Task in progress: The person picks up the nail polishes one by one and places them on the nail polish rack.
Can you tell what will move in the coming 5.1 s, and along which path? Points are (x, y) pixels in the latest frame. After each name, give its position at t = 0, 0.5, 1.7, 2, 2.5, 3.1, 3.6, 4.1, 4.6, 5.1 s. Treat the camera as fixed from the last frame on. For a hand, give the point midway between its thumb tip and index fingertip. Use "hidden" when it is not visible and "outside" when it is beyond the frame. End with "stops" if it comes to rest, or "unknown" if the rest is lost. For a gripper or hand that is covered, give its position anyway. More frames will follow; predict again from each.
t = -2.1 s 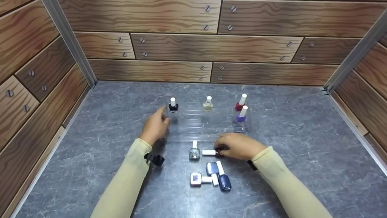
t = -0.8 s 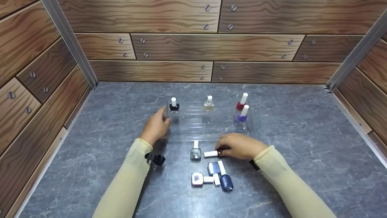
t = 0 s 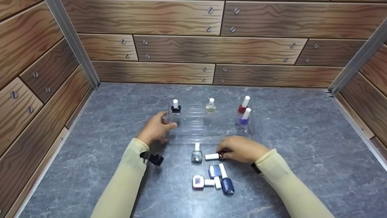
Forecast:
dark red nail polish bottle with white cap: (217, 156) (217, 156) (224, 154) (230, 145) (232, 117) (232, 106) (230, 108) (227, 109) (225, 112) (223, 113)
right hand: (224, 157) (224, 157) (233, 156) (236, 150) (238, 125) (236, 113) (234, 114) (232, 116) (230, 118) (228, 120)

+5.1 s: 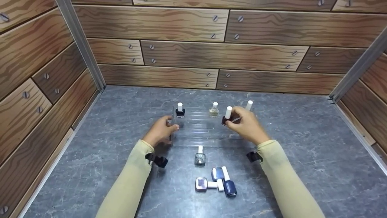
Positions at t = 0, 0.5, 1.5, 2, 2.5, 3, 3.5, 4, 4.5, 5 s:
dark red nail polish bottle with white cap: (227, 117) (225, 118) (217, 120) stops
right hand: (231, 124) (230, 124) (221, 126) (220, 126) (222, 124) (241, 134) (240, 140) stops

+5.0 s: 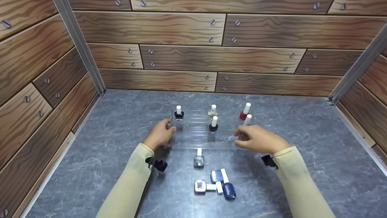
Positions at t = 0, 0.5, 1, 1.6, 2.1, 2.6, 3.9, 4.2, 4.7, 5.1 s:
silver glitter nail polish bottle with white cap: (199, 159) (199, 159) (199, 159) (199, 159) (199, 159) (200, 161) (208, 160) (207, 161) (206, 156) (201, 147)
right hand: (238, 143) (238, 144) (238, 145) (232, 143) (206, 151) (205, 159) (215, 162) (214, 164) (214, 160) (207, 152)

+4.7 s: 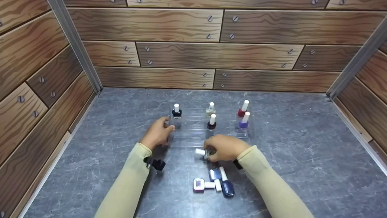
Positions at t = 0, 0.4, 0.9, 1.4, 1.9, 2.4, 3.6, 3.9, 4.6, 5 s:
silver glitter nail polish bottle with white cap: (205, 154) (199, 145) (203, 134) (201, 140) (199, 136) (200, 136) (201, 134) (198, 133) (181, 124) (177, 124)
right hand: (212, 157) (205, 150) (206, 139) (207, 146) (207, 140) (208, 140) (208, 138) (206, 138) (191, 128) (187, 128)

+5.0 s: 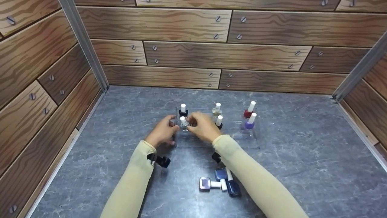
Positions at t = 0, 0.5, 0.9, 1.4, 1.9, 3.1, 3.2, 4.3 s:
right hand: (193, 128) (193, 129) (192, 128) (203, 133) (233, 143) (233, 150) (232, 151) (224, 174)

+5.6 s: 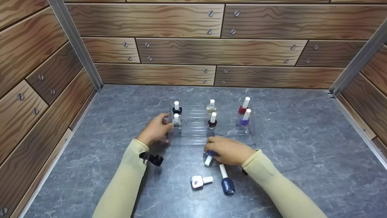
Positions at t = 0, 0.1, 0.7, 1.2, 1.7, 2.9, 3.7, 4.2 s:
right hand: (215, 157) (215, 157) (216, 159) (215, 159) (216, 161) (216, 160) (221, 157) (222, 159)

